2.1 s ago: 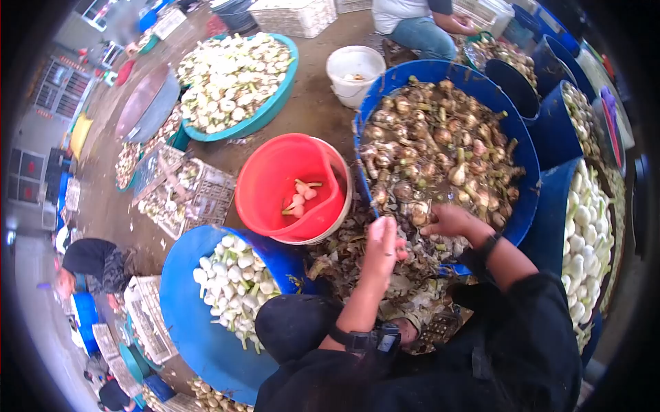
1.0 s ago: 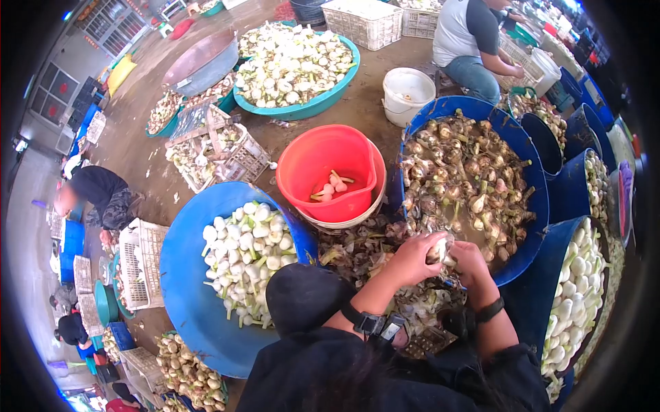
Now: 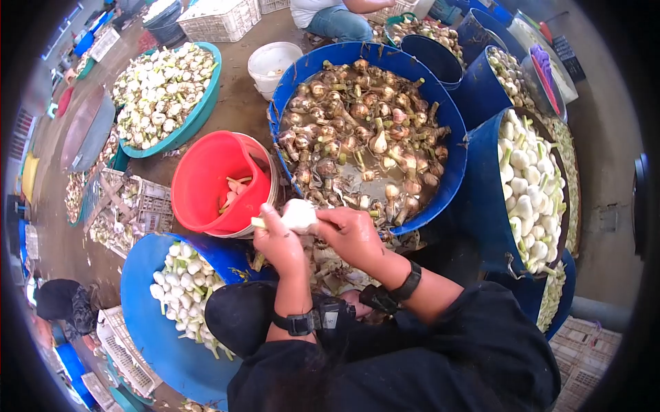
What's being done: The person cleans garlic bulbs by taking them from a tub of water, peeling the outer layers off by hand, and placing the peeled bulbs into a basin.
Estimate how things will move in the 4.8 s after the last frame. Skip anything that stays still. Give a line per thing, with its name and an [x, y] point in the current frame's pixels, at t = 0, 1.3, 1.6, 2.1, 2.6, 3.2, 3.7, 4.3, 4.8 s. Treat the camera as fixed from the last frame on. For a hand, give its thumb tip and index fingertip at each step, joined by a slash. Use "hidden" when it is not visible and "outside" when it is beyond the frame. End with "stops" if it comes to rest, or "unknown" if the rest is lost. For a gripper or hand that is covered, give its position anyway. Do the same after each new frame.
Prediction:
garlic bulb: [299, 214] [289, 230] [172, 273] hidden hidden hidden hidden hidden hidden
garlic bulb: hidden hidden hidden [336, 191] [325, 212] [338, 198] [286, 207] hidden hidden
left hand: [258, 202]/[275, 205] [258, 204]/[270, 208] [155, 263]/[163, 266] [320, 197]/[308, 204] [321, 197]/[316, 199] [326, 212]/[330, 201] [263, 198]/[281, 200] [311, 207]/[301, 226] [318, 189]/[320, 189]
right hand: [322, 224]/[323, 211] [311, 247]/[317, 236] [345, 233]/[339, 216] [348, 196]/[349, 195] [331, 212]/[336, 219] [349, 190]/[337, 192] [428, 183]/[406, 183] [345, 167]/[348, 168] [332, 220]/[340, 222]

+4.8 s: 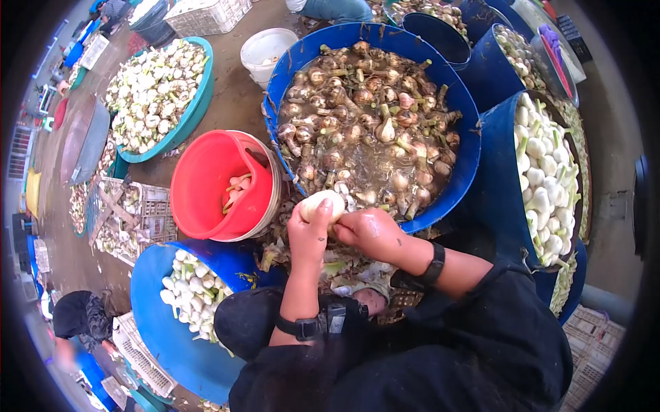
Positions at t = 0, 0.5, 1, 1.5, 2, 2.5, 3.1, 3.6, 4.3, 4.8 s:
garlic bulb: [323, 205] [322, 207] [352, 221] [351, 217] [238, 241] hidden hidden hidden hidden hidden
garlic bulb: hidden hidden hidden hidden hidden hidden hidden [340, 186] [243, 209] hidden
left hand: [322, 194]/[324, 193] [296, 199]/[320, 195] [347, 236]/[350, 208] [331, 209]/[331, 201] [223, 229]/[239, 226] [311, 186]/[306, 185] [329, 200]/[327, 206] [341, 213]/[339, 205] [215, 219]/[234, 200] [296, 185]/[296, 185]
right hand: [339, 227]/[348, 228] [343, 203]/[338, 213] [363, 199]/[353, 205] [387, 233]/[371, 226] [425, 250]/[410, 237] [363, 183]/[361, 180] [337, 205]/[341, 211] [356, 179]/[348, 175] [371, 239]/[361, 238] [379, 178]/[380, 172]

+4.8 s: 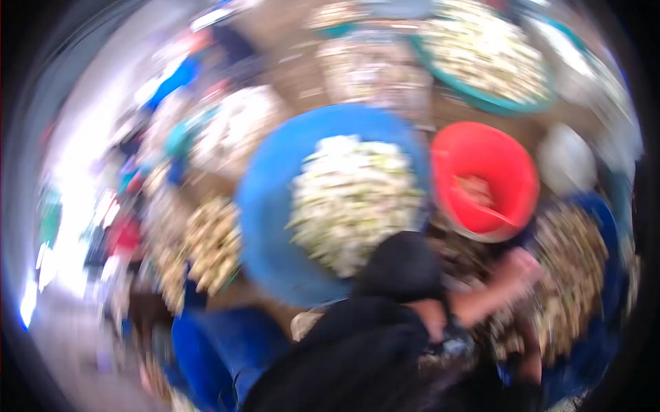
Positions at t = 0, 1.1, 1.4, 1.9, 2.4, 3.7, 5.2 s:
garlic bulb: hidden [527, 309] [517, 321] [515, 331] [519, 284] hidden hidden
garlic bulb: hidden hidden hidden hidden hidden [517, 315] [526, 291]
left hand: [536, 271]/[532, 268] [537, 297]/[528, 299] [533, 311]/[530, 309] [512, 335]/[533, 324] [520, 259]/[522, 269] [534, 303]/[526, 309] [524, 281]/[524, 281]
right hand: [519, 315]/[521, 313] [523, 314]/[511, 322] [519, 319]/[509, 318] [528, 320]/[521, 318] [557, 380]/[559, 364] [514, 326]/[512, 329] [531, 359]/[530, 350]

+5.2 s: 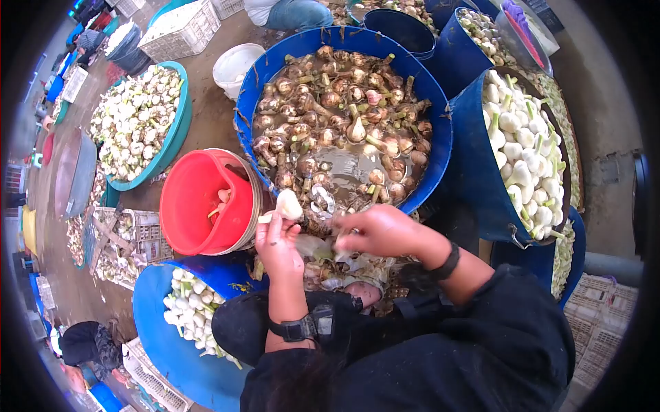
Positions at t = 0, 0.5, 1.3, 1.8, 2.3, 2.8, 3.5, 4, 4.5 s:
garlic bulb: [289, 205] [296, 217] [193, 193] hidden hidden hidden hidden hidden hidden
garlic bulb: hidden hidden hidden hidden [304, 205] [309, 206] [328, 211] [299, 200] [262, 222]
left hand: [273, 211]/[276, 208] [281, 216]/[291, 209] [189, 224]/[213, 206] [260, 188]/[265, 186] [306, 193]/[304, 190] [300, 198]/[306, 188] [340, 227]/[326, 198] [279, 204]/[283, 194] [239, 220]/[252, 209]
right hand: [356, 221]/[348, 217] [333, 238]/[321, 233] [310, 216]/[309, 201] [336, 173]/[338, 169] [326, 222]/[334, 219] [328, 221]/[336, 219] [337, 203]/[336, 207] [352, 218]/[334, 206] [374, 202]/[360, 202]

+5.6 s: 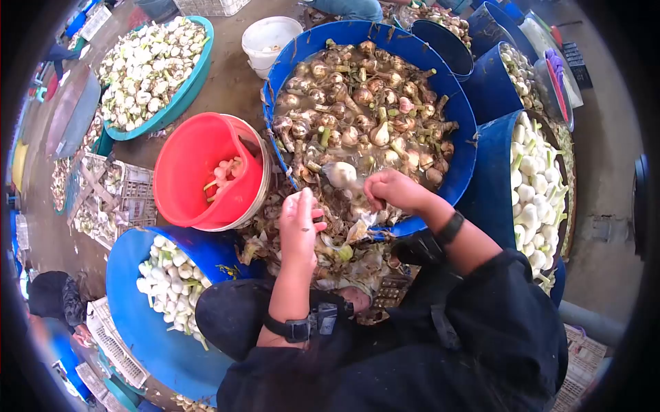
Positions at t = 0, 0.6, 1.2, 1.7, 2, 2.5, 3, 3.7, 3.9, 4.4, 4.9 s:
garlic bulb: hidden [321, 191] [316, 204] [346, 222] [345, 202] [347, 216] [306, 214] [288, 222] [260, 229] [143, 282] hidden
left hand: [305, 190]/[308, 192] [309, 187]/[308, 186] [328, 193]/[322, 192] [351, 229]/[349, 195] [348, 217]/[351, 205] [327, 207]/[322, 196] [283, 203]/[280, 209] [261, 208]/[272, 215] [239, 222]/[251, 219] [153, 289]/[169, 289] [322, 187]/[326, 189]
right hand: [369, 192]/[365, 200] [332, 196]/[339, 187] [343, 214]/[345, 212] [356, 199]/[354, 208] [372, 192]/[361, 193] [367, 217]/[363, 202] [364, 259]/[367, 253] [357, 249]/[362, 249] [344, 251]/[348, 243] [336, 191]/[339, 181] [347, 210]/[348, 210]

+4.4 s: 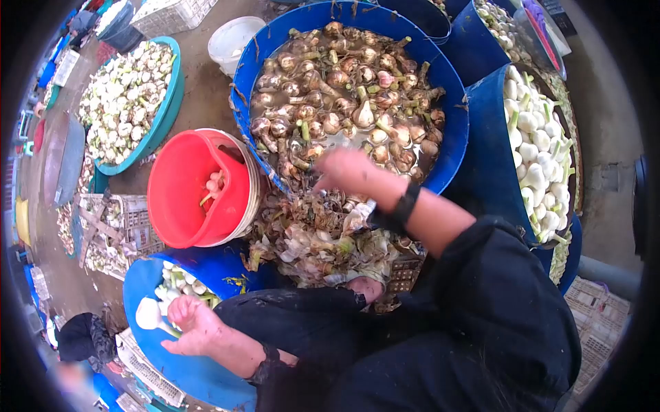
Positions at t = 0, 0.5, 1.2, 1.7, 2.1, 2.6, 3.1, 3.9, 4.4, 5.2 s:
garlic bulb: hidden [313, 205] [317, 218] [322, 200] [280, 211] [274, 223] [272, 223] [272, 232] [276, 236] hidden
left hand: [160, 317]/[175, 315] [301, 187]/[310, 187] [336, 215]/[318, 188] [311, 214]/[306, 200] [253, 211]/[260, 214] [248, 215]/[257, 219] [250, 214]/[262, 218] [242, 224]/[258, 213] [252, 246]/[253, 258] [322, 208]/[301, 187]
right hand: [322, 185]/[324, 173] [332, 206]/[335, 205] [342, 215]/[349, 210] [356, 211]/[346, 215] [364, 259]/[365, 248] [350, 265]/[337, 253] [350, 262]/[352, 253] [324, 235]/[325, 220] [301, 251]/[305, 233] [332, 223]/[332, 208]

